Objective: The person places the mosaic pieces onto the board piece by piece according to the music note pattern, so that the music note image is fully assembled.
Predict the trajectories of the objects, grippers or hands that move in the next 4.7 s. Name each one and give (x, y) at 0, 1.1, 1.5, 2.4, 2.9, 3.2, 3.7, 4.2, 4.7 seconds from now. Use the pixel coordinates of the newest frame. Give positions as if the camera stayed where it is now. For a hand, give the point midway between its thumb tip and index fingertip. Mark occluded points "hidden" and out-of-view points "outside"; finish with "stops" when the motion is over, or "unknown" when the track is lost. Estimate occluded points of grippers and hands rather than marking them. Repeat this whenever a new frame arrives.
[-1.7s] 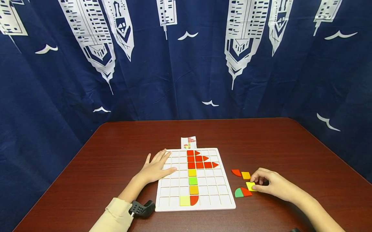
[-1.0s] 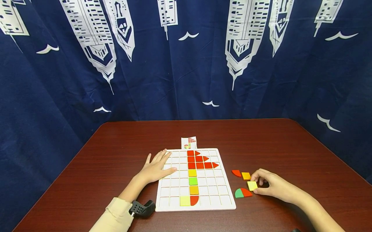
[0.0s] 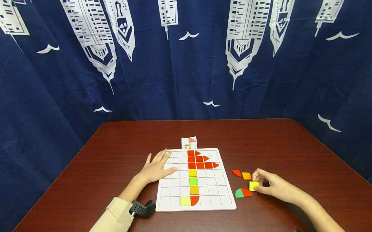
yellow square mosaic tile: (253, 186) (236, 181) (216, 182) (186, 185) (184, 186) (184, 187) (185, 190) stops
right hand: (258, 185) (240, 180) (220, 181) (187, 184) (185, 185) (185, 186) (183, 188) (184, 191) (189, 187)

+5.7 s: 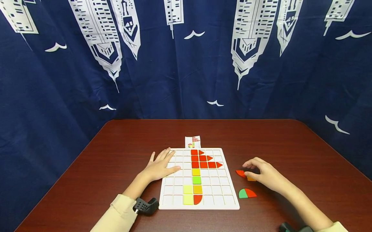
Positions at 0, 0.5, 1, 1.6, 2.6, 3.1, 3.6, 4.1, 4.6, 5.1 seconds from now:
red quarter-circle mosaic tile: (251, 193) (251, 193) (249, 192) (248, 189) (219, 177) (198, 175) (187, 179) stops
right hand: (247, 171) (252, 193) (251, 194) (250, 190) (220, 178) (199, 177) (189, 179) stops

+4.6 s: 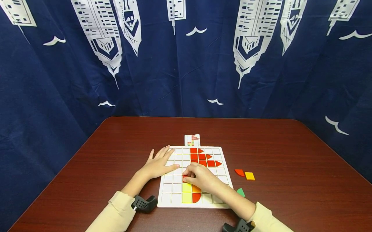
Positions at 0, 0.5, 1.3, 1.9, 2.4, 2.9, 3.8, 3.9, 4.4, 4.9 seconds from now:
red quarter-circle mosaic tile: (239, 172) (239, 172) (239, 172) (239, 172) (239, 172) (240, 172) (241, 172) (240, 171) (233, 168) (210, 169)
right hand: (188, 178) (188, 178) (196, 172) (229, 162) (242, 167) (245, 173) (246, 172) (245, 171) (234, 168) (213, 169)

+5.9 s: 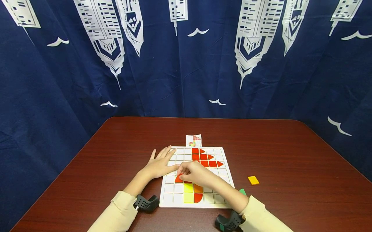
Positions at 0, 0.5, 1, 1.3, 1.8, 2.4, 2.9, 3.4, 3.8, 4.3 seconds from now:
right hand: (183, 177) (183, 178) (183, 179) (187, 178) (211, 176) (246, 180) (261, 179) (257, 180) (258, 181) (259, 178)

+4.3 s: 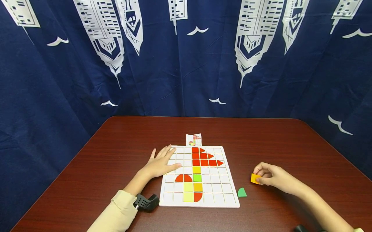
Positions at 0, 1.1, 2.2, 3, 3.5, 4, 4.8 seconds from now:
orange square mosaic tile: (256, 179) (208, 178) (178, 186) stops
right hand: (259, 177) (212, 177) (181, 185) (182, 186) (191, 180) (214, 178) (242, 186)

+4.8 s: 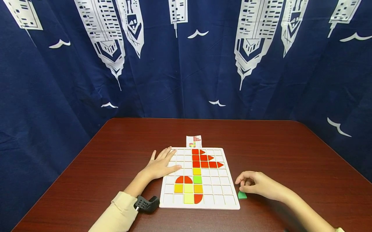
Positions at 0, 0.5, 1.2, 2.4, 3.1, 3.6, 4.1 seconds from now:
green quarter-circle mosaic tile: (242, 195) (241, 194) (242, 193) (228, 184) (188, 188) (179, 195) (178, 199)
right hand: (242, 187) (245, 192) (247, 195) (231, 185) (191, 189) (184, 196) (182, 200)

